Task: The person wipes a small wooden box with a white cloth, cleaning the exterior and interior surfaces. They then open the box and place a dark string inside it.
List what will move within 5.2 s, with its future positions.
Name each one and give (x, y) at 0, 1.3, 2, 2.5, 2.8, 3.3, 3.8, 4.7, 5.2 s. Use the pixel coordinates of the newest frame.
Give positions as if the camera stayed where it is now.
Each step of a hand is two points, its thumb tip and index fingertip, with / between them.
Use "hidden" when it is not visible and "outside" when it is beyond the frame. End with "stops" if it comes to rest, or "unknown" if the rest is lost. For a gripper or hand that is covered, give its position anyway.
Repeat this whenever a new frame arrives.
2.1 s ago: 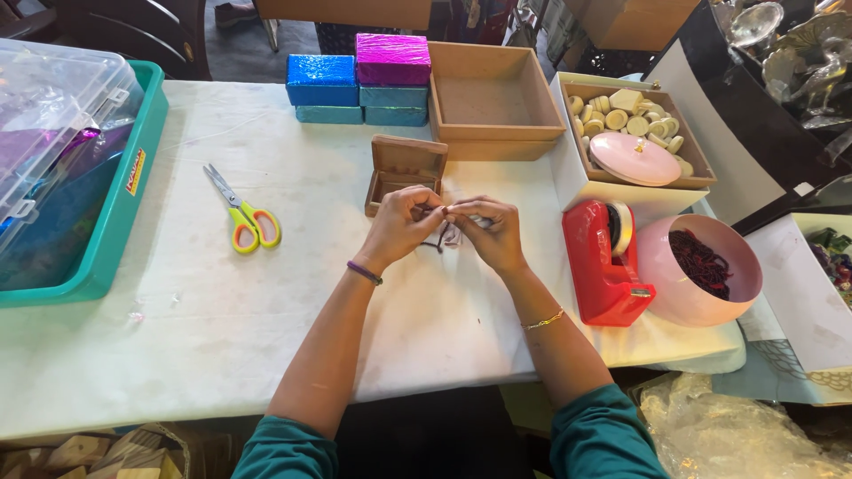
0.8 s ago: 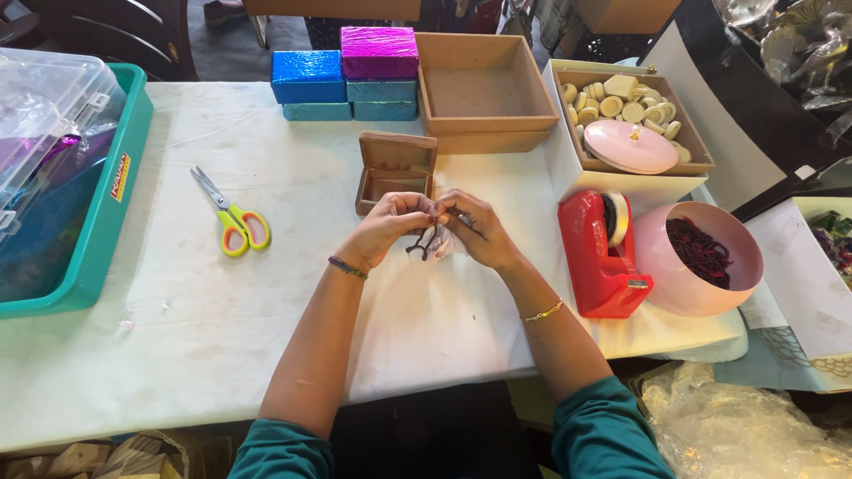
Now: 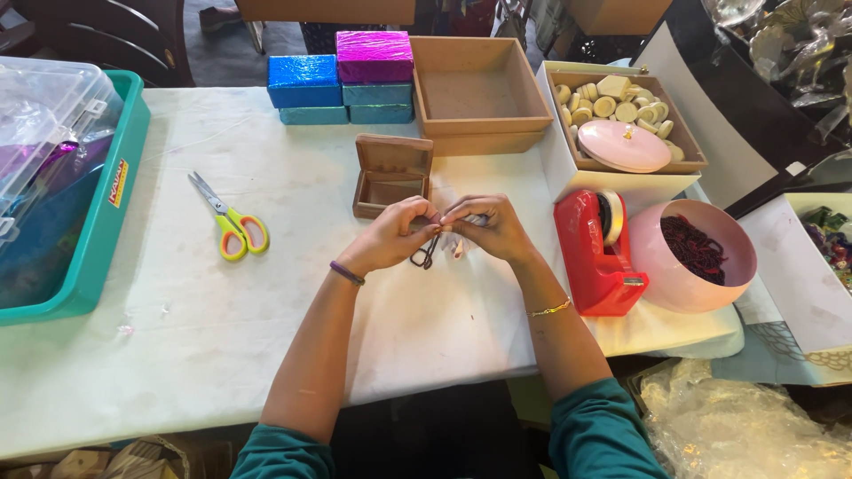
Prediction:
dark beaded string with red tip: (429, 247) (431, 236) (434, 232) (427, 229) (422, 226) (429, 233) (427, 240) (425, 244) (418, 253)
white cloth: (453, 246) (446, 227) (453, 225) (445, 247) (443, 239) (447, 238) (450, 240) (466, 247) (465, 253)
left hand: (439, 230)/(434, 225) (434, 208)/(430, 210) (447, 222)/(448, 210) (429, 203)/(431, 199) (420, 195)/(429, 193) (430, 205)/(439, 181) (432, 204)/(427, 203) (444, 213)/(451, 216) (437, 231)/(438, 230)
right hand: (446, 227)/(445, 221) (446, 205)/(448, 202) (458, 196)/(460, 194) (433, 222)/(428, 209) (445, 206)/(438, 198) (447, 203)/(444, 200) (443, 212)/(441, 202) (447, 225)/(454, 173) (448, 230)/(434, 218)

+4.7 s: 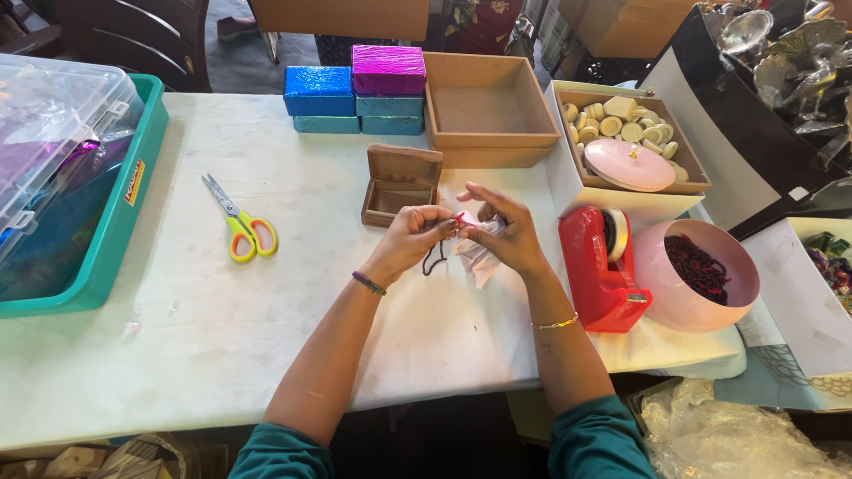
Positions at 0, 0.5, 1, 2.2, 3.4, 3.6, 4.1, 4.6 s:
dark beaded string with red tip: (437, 253) (429, 261) hidden hidden hidden (457, 215) (439, 243) (441, 242)
white cloth: (477, 257) (475, 262) (460, 262) (470, 259) (464, 262) (466, 253) (464, 251) (470, 262)
left hand: (456, 222)/(463, 226) (448, 240)/(449, 239) (449, 225)/(459, 216) (449, 225)/(447, 223) (449, 233)/(458, 218) (445, 215)/(454, 207) (442, 218)/(444, 221) (449, 231)/(453, 214)
right hand: (459, 235)/(467, 184) (460, 240)/(447, 227) (461, 212)/(460, 214) (460, 218)/(462, 215) (461, 212)/(461, 221) (467, 205)/(463, 210) (457, 219)/(457, 214) (462, 216)/(456, 226)

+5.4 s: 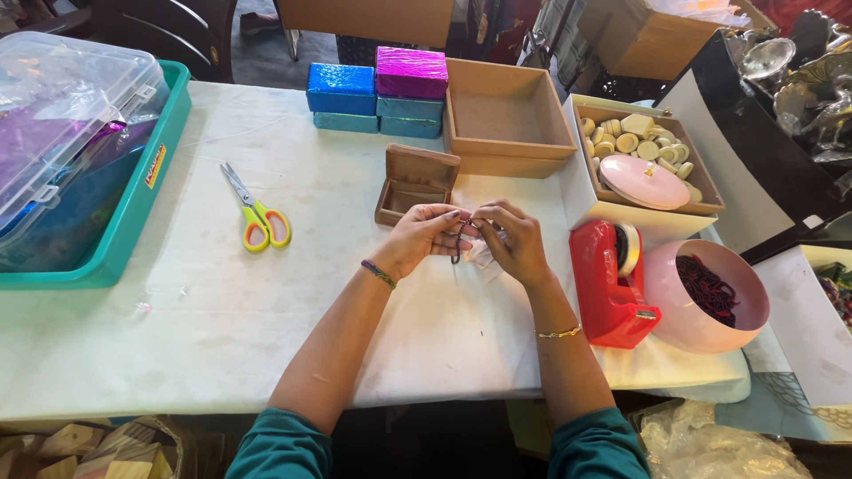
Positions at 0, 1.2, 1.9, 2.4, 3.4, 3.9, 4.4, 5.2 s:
dark beaded string with red tip: (457, 245) hidden (429, 254) (452, 246) (451, 244) (448, 231) (445, 219) (460, 238)
white cloth: (482, 259) (472, 263) (466, 265) (478, 275) (499, 227) (442, 242) (478, 242) (412, 251)
left hand: (455, 211)/(470, 218) (457, 238)/(463, 231) (453, 219)/(455, 220) (454, 227)/(451, 222) (458, 221)/(460, 217) (431, 196)/(437, 196) (410, 204)/(411, 206) (396, 246)/(393, 243)
right hand: (478, 221)/(478, 216) (472, 228)/(472, 224) (471, 231)/(460, 215) (467, 231)/(463, 228) (559, 200)/(543, 184) (446, 229)/(424, 230) (474, 236)/(462, 239) (427, 264)/(409, 244)

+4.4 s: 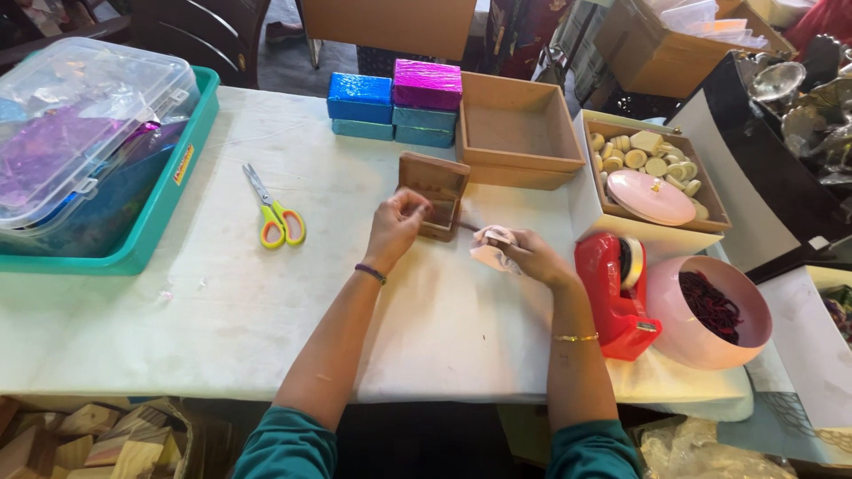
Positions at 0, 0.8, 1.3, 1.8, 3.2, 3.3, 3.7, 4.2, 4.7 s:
dark beaded string with red tip: (461, 224) (475, 243) (444, 252) (462, 245) (466, 241) (449, 245) (447, 246) (490, 235) (469, 242)
white cloth: (493, 247) (427, 253) (467, 235) (519, 240) (496, 231) (464, 226) (468, 238) (441, 242) (527, 229)
left hand: (427, 207)/(428, 209) (412, 248)/(409, 245) (427, 250)/(423, 249) (422, 246)/(419, 246) (448, 262)/(439, 250) (440, 253)/(439, 249) (426, 251)/(424, 250) stops
right hand: (489, 241)/(477, 244) (441, 267)/(424, 246) (478, 247)/(463, 239) (508, 239)/(507, 229) (490, 230)/(494, 221) (461, 238)/(465, 231) (468, 244)/(468, 236) (447, 258)/(439, 249) (528, 224)/(527, 215)

